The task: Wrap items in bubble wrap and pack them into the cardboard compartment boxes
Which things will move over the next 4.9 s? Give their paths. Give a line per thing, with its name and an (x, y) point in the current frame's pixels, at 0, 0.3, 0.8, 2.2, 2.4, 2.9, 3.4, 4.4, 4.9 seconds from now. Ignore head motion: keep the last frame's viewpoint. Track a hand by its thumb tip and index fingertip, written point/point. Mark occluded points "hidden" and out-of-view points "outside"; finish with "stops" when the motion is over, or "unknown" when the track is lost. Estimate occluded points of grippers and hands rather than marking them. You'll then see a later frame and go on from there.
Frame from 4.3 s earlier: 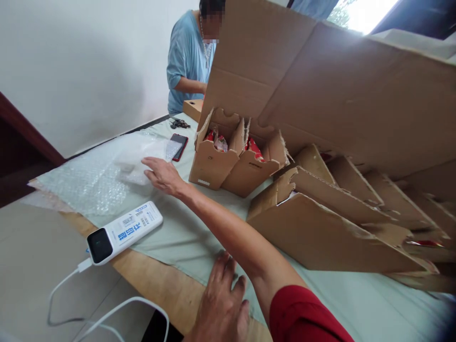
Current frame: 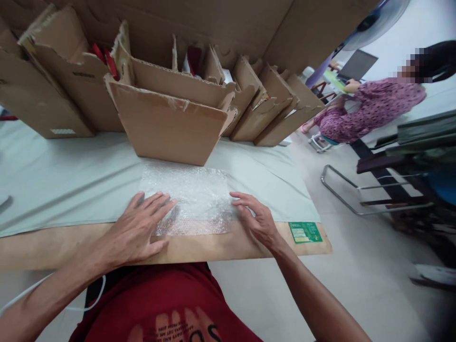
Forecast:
bubble wrap sheet: (187, 200) (183, 200) (198, 198) (192, 197) (194, 197) (197, 201) hidden (180, 89) (166, 80)
left hand: (164, 234)/(175, 204) (163, 235)/(173, 210) (171, 211)/(178, 214) (154, 195)/(150, 193) (156, 194)/(148, 201) (159, 205)/(155, 201) (119, 147)/(118, 115) (148, 94)/(142, 99) (132, 113)/(116, 98)
right hand: (239, 210)/(229, 207) (224, 229)/(216, 224) (232, 247)/(228, 199) (224, 195)/(226, 193) (230, 194)/(234, 195) (235, 219)/(230, 200) (288, 181)/(314, 165) (216, 111)/(212, 115) (244, 117)/(237, 119)

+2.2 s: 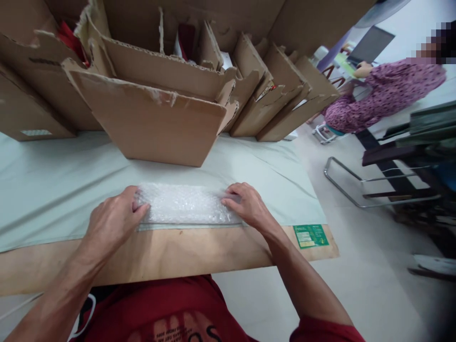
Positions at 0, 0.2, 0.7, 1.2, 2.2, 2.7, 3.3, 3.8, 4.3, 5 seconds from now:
cardboard compartment box: (153, 109) (153, 109) (153, 109) (153, 109) (153, 109) (160, 113) (156, 116) hidden hidden (50, 118)
bubble wrap sheet: (187, 204) (188, 205) (191, 209) (205, 141) (167, 97) (117, 18) stops
left hand: (145, 202)/(141, 199) (146, 202)/(137, 210) (150, 214)/(146, 209) (64, 166)/(50, 120) (127, 84)/(120, 90) (106, 109)/(88, 90) (118, 120)/(102, 93) (43, 164)/outside (51, 196)/outside (156, 234)/(99, 198)
right hand: (224, 198)/(225, 196) (230, 198)/(234, 199) (235, 227)/(229, 205) (306, 200)/(366, 201) (213, 103)/(208, 109) (247, 111)/(238, 113) (214, 136)/(220, 110) (222, 156)/(233, 106) (201, 164)/(207, 122) (162, 79)/(166, 66)

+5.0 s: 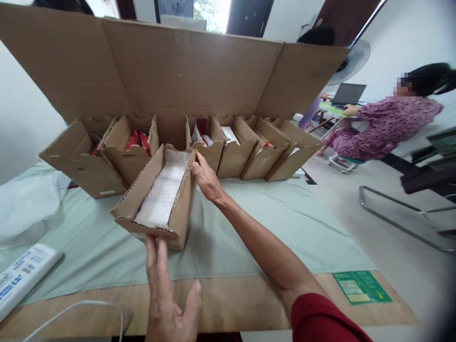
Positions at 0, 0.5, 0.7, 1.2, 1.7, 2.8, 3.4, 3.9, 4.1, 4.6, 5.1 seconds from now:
cardboard compartment box: (158, 198) (157, 185) (156, 185) (168, 159) (170, 128) stops
cardboard box with red snack packets: (130, 145) (130, 145) (130, 145) (130, 145) (130, 145) (169, 217) (184, 190) (179, 175) stops
bubble wrap sheet: hidden hidden hidden hidden hidden hidden hidden (29, 202) (29, 202) (29, 202) (165, 226)
left hand: (190, 273)/(157, 239) (189, 251)/(171, 221) (187, 251)/(169, 221) (194, 200)/(186, 178) (188, 266)/(195, 247) (155, 269)/(129, 248) (164, 226)/(145, 210) (163, 256)/(164, 236) (154, 261)/(160, 242) (156, 263)/(161, 240) (150, 261)/(156, 252)
right hand: (194, 162)/(192, 149) (193, 174)/(186, 164) (187, 180)/(184, 170) (192, 183)/(189, 178) (187, 191)/(181, 189) (235, 208)/(231, 199) (216, 212)/(215, 199) (216, 214)/(214, 213) (171, 227)/(166, 228) (67, 214)/(49, 215) (196, 228)/(192, 219)

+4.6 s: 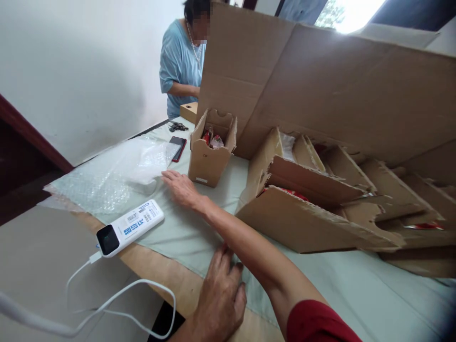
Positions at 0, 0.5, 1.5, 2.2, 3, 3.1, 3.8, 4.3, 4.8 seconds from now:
bubble wrap sheet: (146, 163) (263, 257) (281, 295) (266, 325) (264, 311) (266, 309) (270, 310) (287, 299) (276, 293)
left hand: (235, 286)/(245, 264) (234, 283)/(240, 275) (254, 273)/(246, 264) (244, 294)/(244, 268) (265, 305)/(267, 275) (269, 309)/(272, 280) outside/(274, 318) (263, 305)/(252, 302) (263, 276)/(251, 255)
right hand: (172, 189)/(161, 183) (311, 289)/(310, 277) outside (333, 319)/(330, 320) (309, 328)/(304, 298) (311, 320)/(303, 293) outside outside/(355, 327) (337, 333)/(340, 302)

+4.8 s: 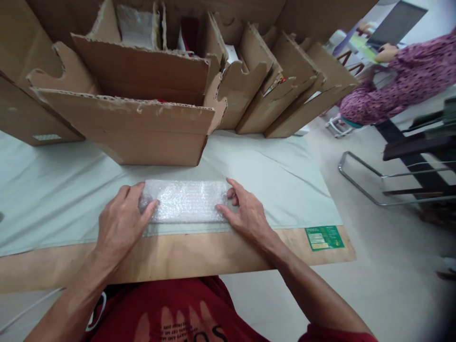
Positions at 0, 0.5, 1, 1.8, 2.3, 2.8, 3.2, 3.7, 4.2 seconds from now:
bubble wrap sheet: (185, 201) (186, 203) (172, 218) (181, 218) (177, 221) (181, 207) (166, 228) (173, 236) (180, 239)
left hand: (152, 197)/(145, 186) (153, 202)/(143, 206) (152, 226)/(147, 222) (159, 245)/(162, 217) (162, 239)/(160, 238) (145, 236)/(144, 220) (170, 238)/(170, 212) (175, 238)/(175, 216) (170, 252)/(185, 233)
right hand: (221, 202)/(224, 180) (213, 195)/(214, 192) (197, 204)/(196, 187) (191, 253)/(188, 242) (194, 247)/(194, 230) (192, 233)/(185, 222) (184, 242)/(182, 229) (175, 240)/(186, 221) (188, 246)/(183, 203)

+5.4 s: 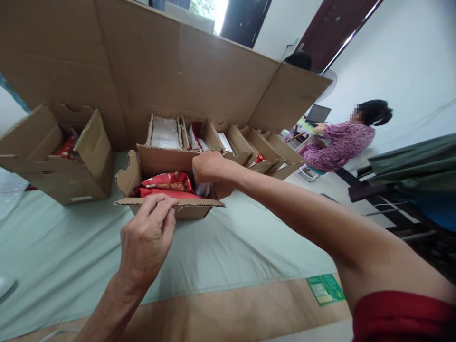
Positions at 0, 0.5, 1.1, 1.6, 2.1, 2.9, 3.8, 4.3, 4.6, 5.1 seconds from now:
cardboard box with red snack packets: (170, 185) (168, 187) (173, 190) (182, 201) (186, 192) (97, 238) (105, 191) (120, 149) stops
bubble wrap sheet: (202, 186) (171, 162) (129, 130) stops
left hand: (171, 208)/(180, 202) (171, 200)/(179, 196) (136, 203)/(106, 186) (153, 214)/(145, 203) (123, 221)/(119, 188) (108, 316)/(35, 297) (144, 253)/(116, 225) (149, 179)/(128, 160) (154, 235)/(139, 209) (132, 284)/(124, 258)
right hand: (196, 179)/(194, 171) (190, 185)/(188, 181) (235, 189)/(233, 190) (219, 215)/(213, 197) (238, 216)/(230, 191) (162, 199)/(151, 182) (149, 189)/(144, 183) (153, 189)/(145, 190) (147, 195)/(142, 201) (66, 162)/(55, 145)

